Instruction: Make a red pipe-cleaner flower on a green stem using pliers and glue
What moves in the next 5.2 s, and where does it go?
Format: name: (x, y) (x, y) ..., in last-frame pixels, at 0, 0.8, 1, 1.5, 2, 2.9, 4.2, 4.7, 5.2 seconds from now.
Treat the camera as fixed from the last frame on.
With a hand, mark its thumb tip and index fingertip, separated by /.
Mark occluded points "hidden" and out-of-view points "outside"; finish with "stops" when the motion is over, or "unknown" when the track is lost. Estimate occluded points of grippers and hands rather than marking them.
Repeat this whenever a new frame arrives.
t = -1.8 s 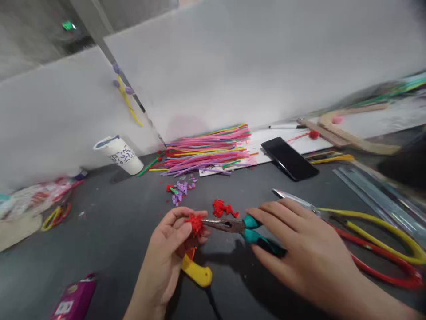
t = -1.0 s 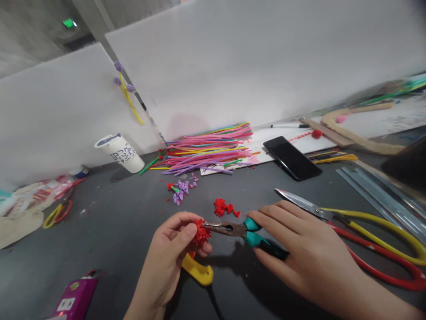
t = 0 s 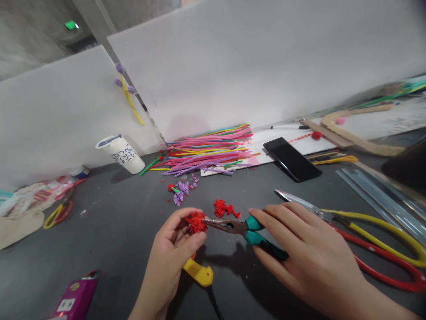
red pipe-cleaner flower: (196, 223) (197, 226) (194, 226) (195, 227) (196, 228) (187, 219) (198, 227) (195, 223) (200, 229)
left hand: (206, 231)/(199, 213) (203, 233)/(197, 215) (202, 229)/(199, 217) (206, 230)/(199, 215) (207, 230)/(201, 217) (193, 225)/(187, 213) (205, 231)/(197, 221) (202, 231)/(195, 214) (205, 237)/(200, 218)

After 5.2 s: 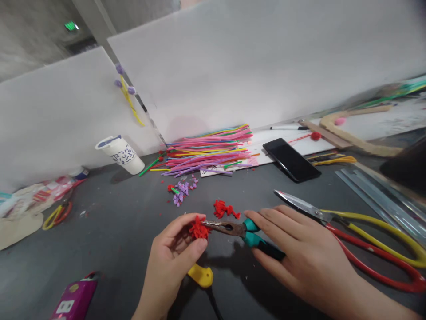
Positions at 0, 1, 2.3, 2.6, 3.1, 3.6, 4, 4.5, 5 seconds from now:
red pipe-cleaner flower: (199, 229) (194, 222) (197, 228) (195, 224) (198, 232) (198, 232) (199, 232) (196, 224) (197, 225)
left hand: (204, 238)/(200, 219) (195, 226)/(192, 212) (200, 229)/(197, 220) (197, 229)/(193, 215) (198, 233)/(200, 219) (199, 232)/(200, 219) (198, 228)/(200, 219) (200, 230)/(194, 214) (201, 231)/(194, 215)

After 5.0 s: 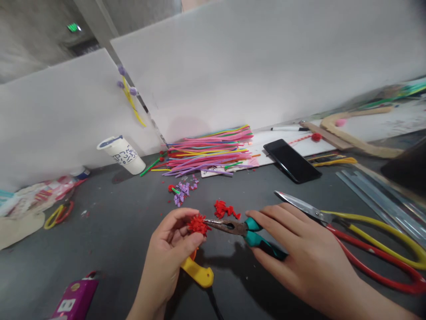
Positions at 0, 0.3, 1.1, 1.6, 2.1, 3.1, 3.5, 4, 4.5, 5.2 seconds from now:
left hand: (203, 231)/(196, 215) (202, 231)/(199, 215) (195, 224)/(194, 210) (199, 225)/(196, 210) (196, 225)/(191, 210) (199, 228)/(198, 219) (197, 225)/(197, 222) (195, 221)/(195, 216) (205, 234)/(198, 214) (204, 233)/(200, 219)

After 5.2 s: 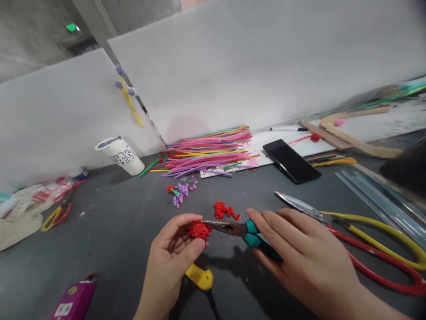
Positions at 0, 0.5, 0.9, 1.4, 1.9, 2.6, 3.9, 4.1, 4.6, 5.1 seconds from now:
red pipe-cleaner flower: (199, 230) (201, 220) (203, 220) (211, 226) (203, 236) (198, 232) (199, 234) stops
teal-handled needle-nose pliers: (246, 231) (253, 216) (245, 217) (246, 217) (242, 229) (250, 237) (248, 239) (248, 238) stops
left hand: (203, 236)/(198, 221) (202, 229)/(196, 206) (202, 227)/(197, 210) (207, 234)/(203, 221) (205, 244)/(203, 221) (205, 241)/(198, 219) (207, 243)/(199, 222) (207, 242)/(199, 222) (206, 242)/(200, 222) (197, 232)/(199, 224)
right hand: (257, 237)/(246, 214) (253, 226)/(244, 214) (244, 231)/(238, 222) (244, 231)/(237, 220) (244, 244)/(236, 234) (259, 247)/(246, 232) (259, 247)/(246, 226) (259, 247)/(247, 227) (259, 246)/(248, 223) (263, 242)/(253, 220)

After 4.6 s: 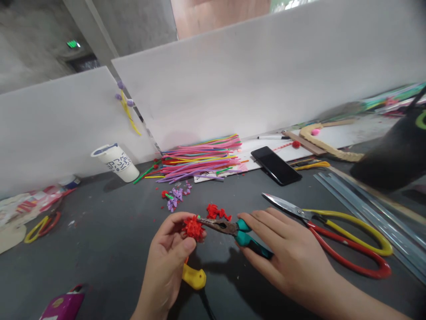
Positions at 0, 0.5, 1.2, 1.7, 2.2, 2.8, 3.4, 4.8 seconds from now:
left hand: (197, 234)/(192, 218) (189, 225)/(192, 220) (197, 230)/(194, 219) (195, 230)/(194, 219) (192, 228)/(194, 218) (195, 230)/(196, 221) stops

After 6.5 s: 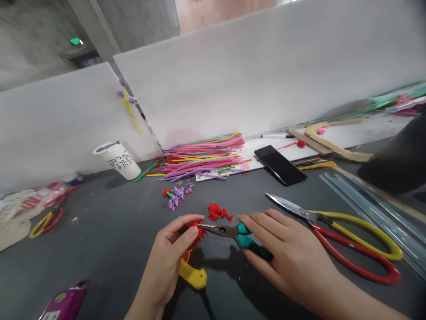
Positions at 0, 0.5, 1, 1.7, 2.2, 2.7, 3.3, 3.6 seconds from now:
left hand: (198, 225)/(202, 219) (199, 231)/(201, 217) (200, 230)/(200, 218) (201, 229)/(193, 215) (205, 234)/(199, 219) (202, 230)/(193, 217) (202, 230)/(192, 222) (197, 227)/(192, 219)

